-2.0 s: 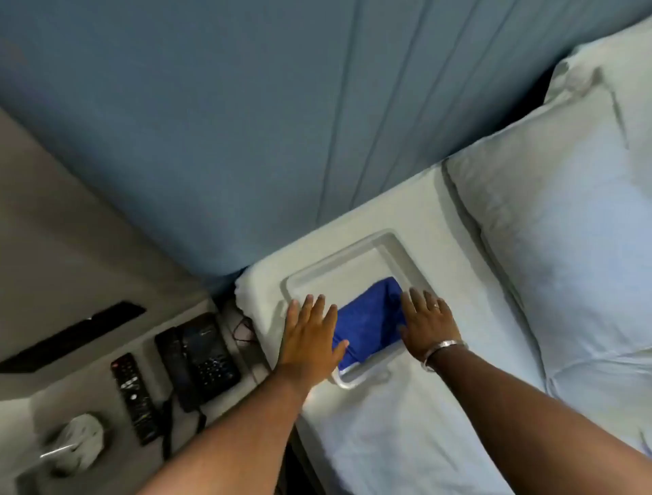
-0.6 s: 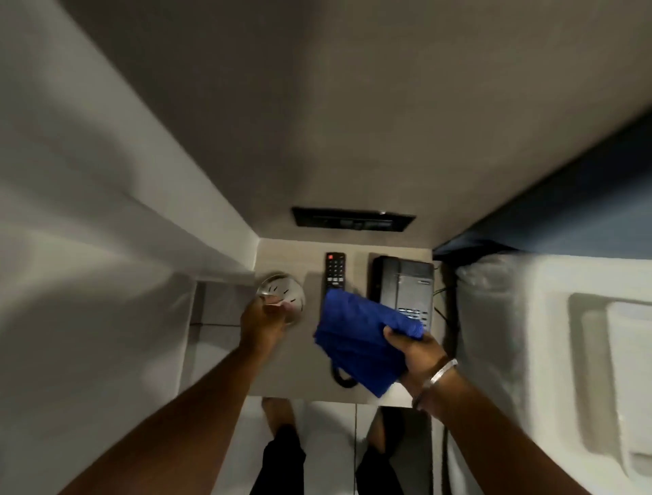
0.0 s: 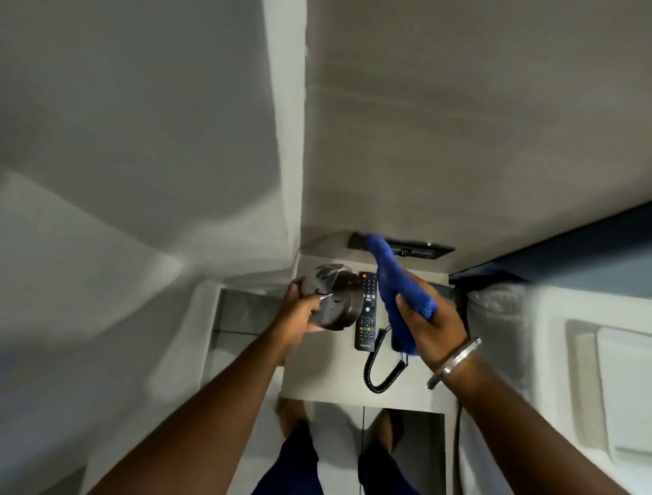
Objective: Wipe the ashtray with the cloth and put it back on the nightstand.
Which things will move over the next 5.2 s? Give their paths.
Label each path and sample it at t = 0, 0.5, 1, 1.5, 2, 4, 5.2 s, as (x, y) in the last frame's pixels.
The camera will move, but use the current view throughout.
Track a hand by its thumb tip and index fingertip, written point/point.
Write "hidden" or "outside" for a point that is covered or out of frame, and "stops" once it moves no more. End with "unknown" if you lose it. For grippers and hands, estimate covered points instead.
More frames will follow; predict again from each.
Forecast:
blue cloth: (399, 291) outside outside hidden hidden hidden hidden
round steel ashtray: (332, 297) (368, 242) (541, 298) outside hidden hidden (445, 273)
left hand: (322, 303)/(321, 283) (419, 203)/(481, 193) unknown
right hand: (397, 303)/(396, 280) outside/(517, 234) outside unknown

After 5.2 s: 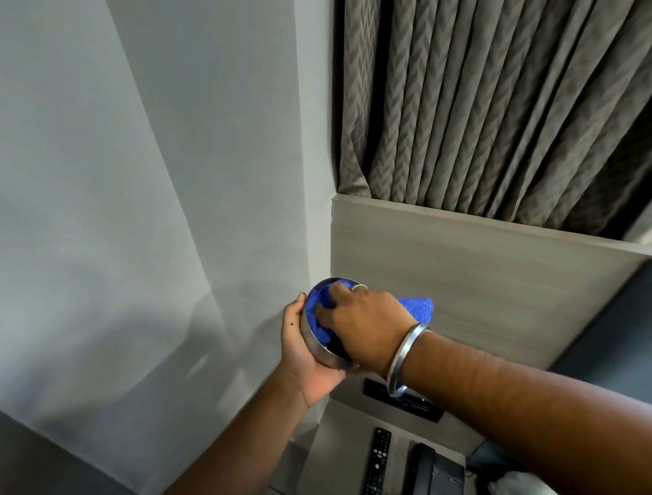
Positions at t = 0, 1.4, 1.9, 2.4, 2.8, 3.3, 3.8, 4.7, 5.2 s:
blue cloth: (351, 306) (410, 378) (413, 360) (379, 290) (420, 299) (332, 322) (366, 304) (439, 465) outside
round steel ashtray: (328, 327) (358, 305) (365, 298) (333, 290) (304, 288) (313, 304) (322, 330) (344, 430) (340, 456)
left hand: (311, 298)/(352, 290) (342, 292)/(371, 281) (350, 283)/(371, 263) (312, 263)/(344, 250) (278, 265)/(325, 263) (300, 281)/(344, 277) (297, 296)/(338, 298) (333, 409)/(344, 415) (332, 436)/(335, 438)
right hand: (336, 327)/(324, 316) (368, 361)/(367, 369) (380, 344)/(375, 347) (376, 246)/(357, 248) (407, 275)/(397, 267) (324, 296)/(309, 301) (358, 320)/(340, 307) (471, 433)/(440, 432) (458, 462)/(424, 466)

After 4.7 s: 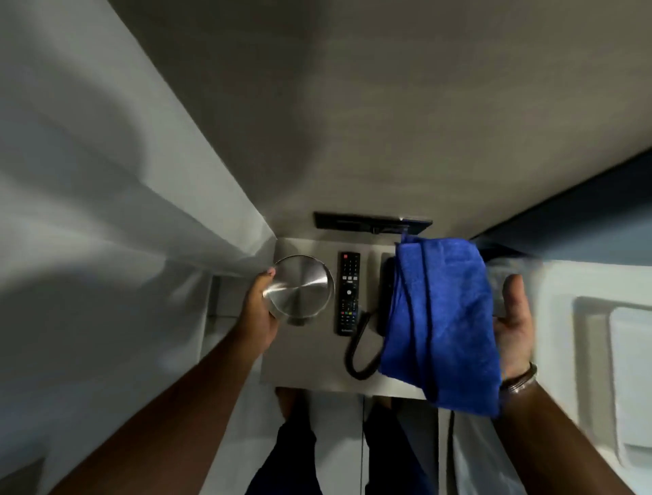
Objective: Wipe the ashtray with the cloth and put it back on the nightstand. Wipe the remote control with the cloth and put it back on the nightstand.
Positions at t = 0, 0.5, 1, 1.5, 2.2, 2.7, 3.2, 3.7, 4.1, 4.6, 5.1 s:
blue cloth: (443, 322) (423, 324) (425, 331) (479, 381) hidden hidden hidden hidden hidden hidden hidden
black remote control: (348, 293) (348, 293) (348, 293) (359, 287) (127, 463) hidden hidden hidden hidden hidden hidden
left hand: (275, 271)/(294, 271) (289, 279)/(294, 281) (302, 267)/(285, 274) (376, 261)/(362, 255) (46, 41)/(227, 137) unknown
right hand: (501, 273)/(438, 270) (452, 283)/(408, 292) (455, 293)/(400, 304) (515, 336)/(446, 336) unknown

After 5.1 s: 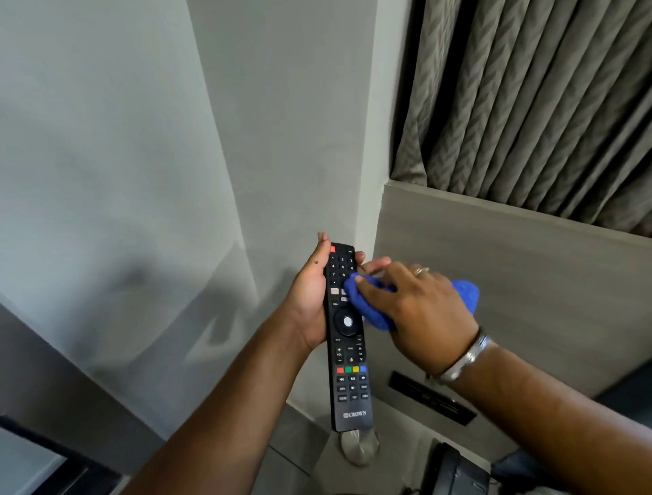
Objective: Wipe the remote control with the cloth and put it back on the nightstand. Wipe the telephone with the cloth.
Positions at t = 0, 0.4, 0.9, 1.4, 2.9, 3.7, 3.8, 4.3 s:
blue cloth: (392, 301) (398, 292) (359, 405) (352, 401) outside (473, 475) (468, 478) (473, 474)
black remote control: (347, 335) (349, 353) (343, 353) (337, 345) (410, 453) stops
left hand: (329, 233)/(368, 264) (339, 252)/(387, 278) (318, 258)/(355, 284) (318, 268)/(350, 287) (448, 445)/(449, 447) (451, 450)/(448, 452) stops
right hand: (392, 309)/(367, 278) (392, 304)/(369, 276) (368, 395)/(325, 375) (347, 408)/(326, 367) outside/(457, 492) (456, 483)/(461, 463) (461, 462)/(464, 445) (462, 492)/(464, 461)

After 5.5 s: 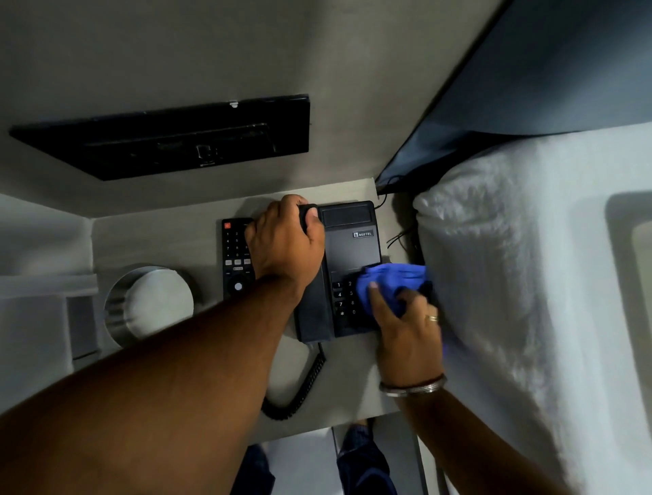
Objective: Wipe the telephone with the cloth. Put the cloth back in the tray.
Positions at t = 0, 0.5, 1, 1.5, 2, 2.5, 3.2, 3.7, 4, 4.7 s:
blue cloth: (392, 286) (369, 304) (383, 263) (381, 344) (313, 229) (343, 271) (334, 249) (331, 360) (383, 350) outside
left hand: (309, 213)/(302, 212) (310, 213)/(302, 211) (309, 213)/(303, 211) (308, 210)/(302, 209) (292, 204)/(285, 193) (300, 279)/(268, 245) (275, 206)/(265, 226) (308, 207)/(281, 199) (402, 298)/(353, 299) outside
right hand: (383, 331)/(370, 288) (367, 345)/(357, 305) (384, 294)/(368, 247) (389, 374)/(358, 341) (329, 282)/(304, 242) (351, 321)/(337, 275) (357, 274)/(333, 237) (344, 389)/(319, 357) (383, 390)/(423, 325) outside

